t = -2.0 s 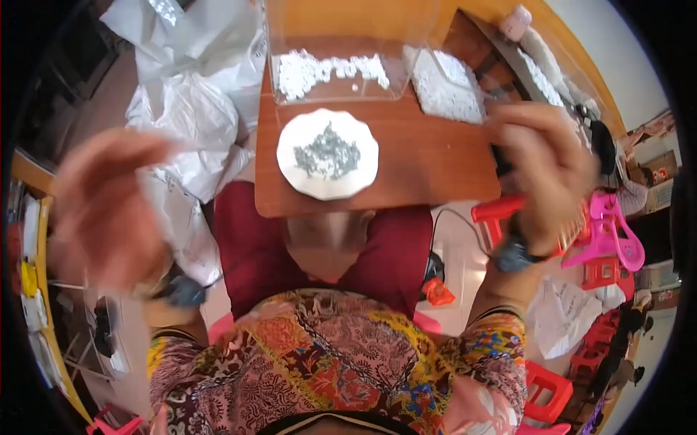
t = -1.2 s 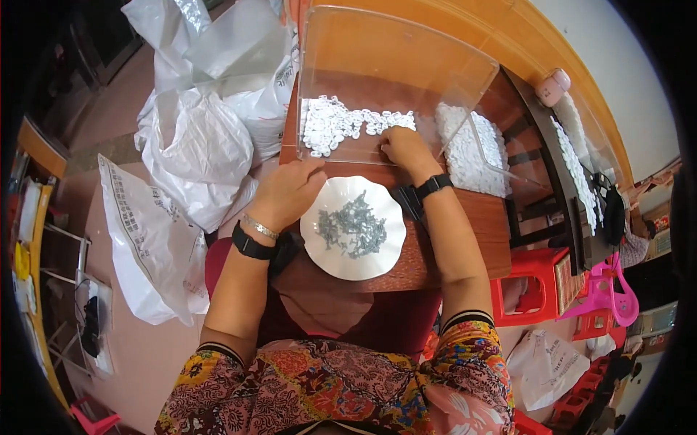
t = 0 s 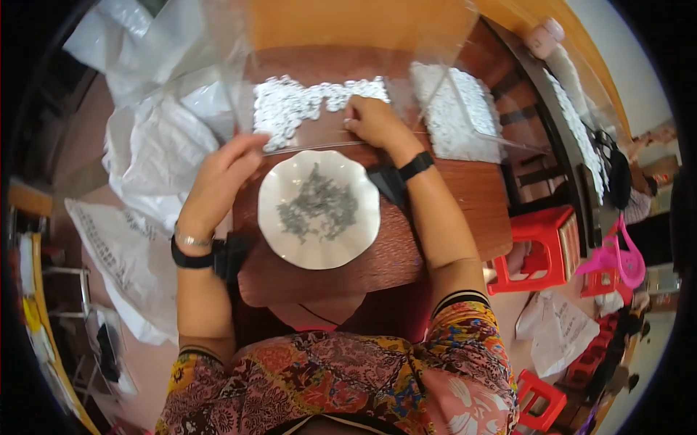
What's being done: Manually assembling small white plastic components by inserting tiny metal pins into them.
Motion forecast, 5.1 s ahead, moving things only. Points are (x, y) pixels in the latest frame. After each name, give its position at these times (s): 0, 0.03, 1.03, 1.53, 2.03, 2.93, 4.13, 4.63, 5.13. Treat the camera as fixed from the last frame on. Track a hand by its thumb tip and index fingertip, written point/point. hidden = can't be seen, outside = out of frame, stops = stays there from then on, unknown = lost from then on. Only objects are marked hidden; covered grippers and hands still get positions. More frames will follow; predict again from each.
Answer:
small white plastic clip half: hidden hidden (282, 155) (274, 151) (243, 133) hidden (216, 143) (302, 172) (303, 170)
left hand: (247, 165)/(255, 147) (253, 154)/(264, 140) (274, 153)/(280, 165) (268, 152)/(273, 161) (239, 138)/(239, 137) (237, 154)/(235, 155) (218, 153)/(222, 152) (295, 172)/(300, 186) (296, 174)/(297, 182)
right hand: (344, 123)/(349, 119) (346, 124)/(350, 120) (353, 103)/(355, 88) (348, 107)/(340, 92) (370, 103)/(368, 90) (323, 196)/(314, 180) (315, 153)/(321, 161) (316, 149)/(316, 160) (313, 156)/(316, 163)

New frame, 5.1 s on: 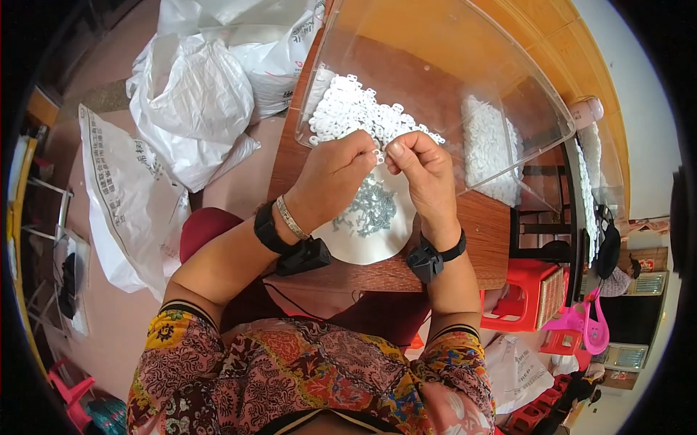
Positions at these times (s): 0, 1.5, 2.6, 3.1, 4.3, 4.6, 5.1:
small white plastic clip half: (378, 156) (368, 151) (339, 120) (383, 172) (377, 153) stops
tiny metal spring pin: (384, 151) (369, 153) hidden (389, 166) hidden hidden hidden
left hand: (371, 157)/(366, 165) (365, 161)/(359, 173) (336, 121)/(337, 132) (376, 166)/(377, 184) (373, 153)/(375, 168) stops
right hand: (393, 146)/(390, 153) (377, 155)/(381, 160) (425, 147)/(424, 141) (423, 145)/(422, 138) (395, 151)/(395, 143) (394, 155)/(390, 139) (389, 157)/(384, 148)

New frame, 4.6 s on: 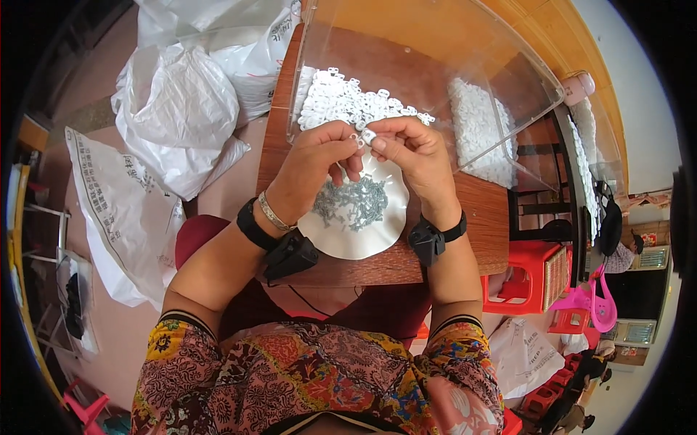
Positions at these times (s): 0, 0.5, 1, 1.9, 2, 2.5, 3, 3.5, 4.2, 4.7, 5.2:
small white plastic clip half: (357, 140) (359, 144) (357, 146) (356, 148) (353, 146) (355, 151) (358, 153) (361, 159) (387, 289) (415, 310) (411, 317)
small white plastic clip half: (368, 136) (367, 143) (370, 137) (361, 144) (360, 142) (359, 147) (363, 152) (365, 160) (391, 292) (419, 312) (414, 319)
left hand: (351, 141)/(357, 155) (351, 142)/(359, 158) (355, 151)/(352, 164) (352, 154)/(346, 162) (352, 152)/(349, 164) (351, 143)/(358, 166) (350, 145)/(360, 163) (349, 149)/(361, 170) (378, 277)/(378, 291) (407, 304)/(404, 315) (411, 311)/(403, 323)
right hand: (377, 144)/(372, 127) (372, 146)/(367, 138) (379, 140)/(369, 130) (368, 150)/(362, 138) (365, 154)/(360, 137) (359, 167)/(355, 139) (357, 160)/(354, 138) (357, 169)/(359, 148) (384, 299)/(396, 289) (407, 319)/(422, 305) (403, 323)/(415, 309)

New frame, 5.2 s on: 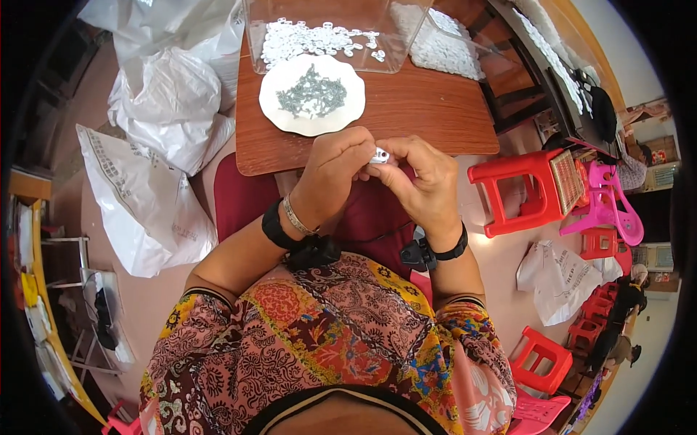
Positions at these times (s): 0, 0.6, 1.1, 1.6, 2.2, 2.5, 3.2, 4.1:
small white plastic clip half: (378, 156) (379, 155) (373, 146) (373, 141) (374, 146) (374, 150) (369, 161) (368, 162)
small white plastic clip half: (382, 158) (383, 157) (377, 158) (382, 156) (380, 158) (377, 160) (371, 167) (372, 167)
left hand: (373, 143)/(374, 167) (372, 152)/(367, 166) (364, 143)/(365, 159) (363, 137)/(368, 158) (368, 146)/(364, 163) (368, 150)/(364, 166) (365, 156)/(363, 174) (359, 157)/(359, 179)
right hand: (375, 167)/(380, 148) (376, 167)/(378, 142) (381, 162)/(380, 140) (386, 160)/(387, 139) (384, 159)/(384, 140) (380, 163)/(379, 142) (368, 180)/(367, 148) (368, 176)/(370, 149)

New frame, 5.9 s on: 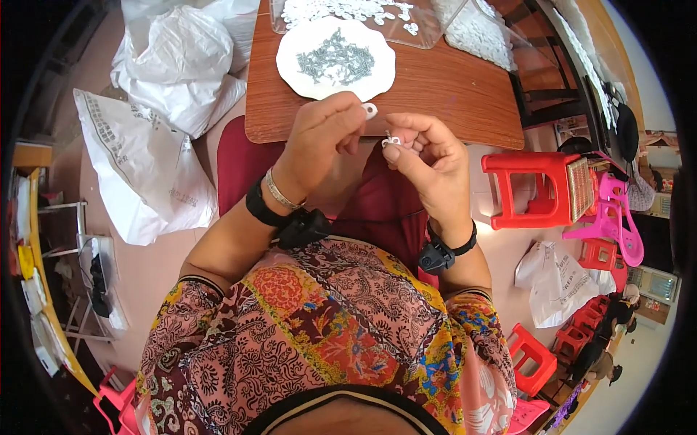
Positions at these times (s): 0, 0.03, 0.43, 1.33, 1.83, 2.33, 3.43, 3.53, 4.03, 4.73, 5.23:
small white plastic clip half: (369, 110) (371, 112) (382, 126) (387, 133) (385, 137) (387, 138) (378, 115) (380, 115) (386, 123) (384, 121) (375, 114)
left hand: (365, 111)/(363, 135) (365, 112)/(365, 137) (375, 129)/(370, 146) (380, 132)/(373, 152) (378, 130)/(370, 153) (381, 132)/(377, 152) (368, 114)/(374, 135) (369, 114)/(377, 135) (378, 125)/(382, 145) (375, 121)/(376, 144) (367, 115)/(369, 136)
right hand: (388, 152)/(390, 120) (389, 151)/(390, 119) (388, 153)/(390, 119) (384, 152)/(384, 122) (379, 159)/(384, 131) (383, 157)/(387, 126) (383, 149)/(390, 107) (385, 146)/(391, 106) (383, 147)/(390, 113) stops

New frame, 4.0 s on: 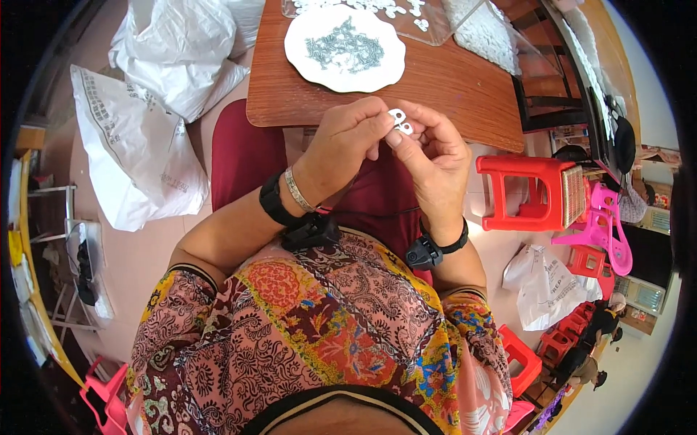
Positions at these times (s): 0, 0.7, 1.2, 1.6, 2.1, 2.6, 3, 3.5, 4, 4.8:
small white plastic clip half: (396, 115) (395, 112) (386, 105) (394, 112) (392, 110) (393, 113) (395, 113) (397, 117) (400, 135) (399, 150)
small white plastic clip half: (404, 129) (401, 126) (397, 132) (400, 131) (398, 129) (399, 129) (399, 129) (399, 127) (399, 141) (400, 155)
left hand: (388, 116)/(389, 137) (386, 112)/(384, 136) (378, 105)/(377, 127) (384, 110)/(385, 132) (384, 109)/(384, 133) (387, 111)/(381, 137) (387, 111)/(384, 136) (388, 115)/(387, 138) (394, 126)/(381, 150) (395, 142)/(374, 158)
right hand: (392, 139)/(401, 105) (398, 137)/(404, 105) (397, 139)/(403, 106) (398, 138)/(404, 107) (398, 136)/(405, 107) (397, 137)/(401, 107) (398, 136)/(402, 107) (394, 138)/(400, 108) (389, 152)/(399, 128) (389, 162)/(401, 143)

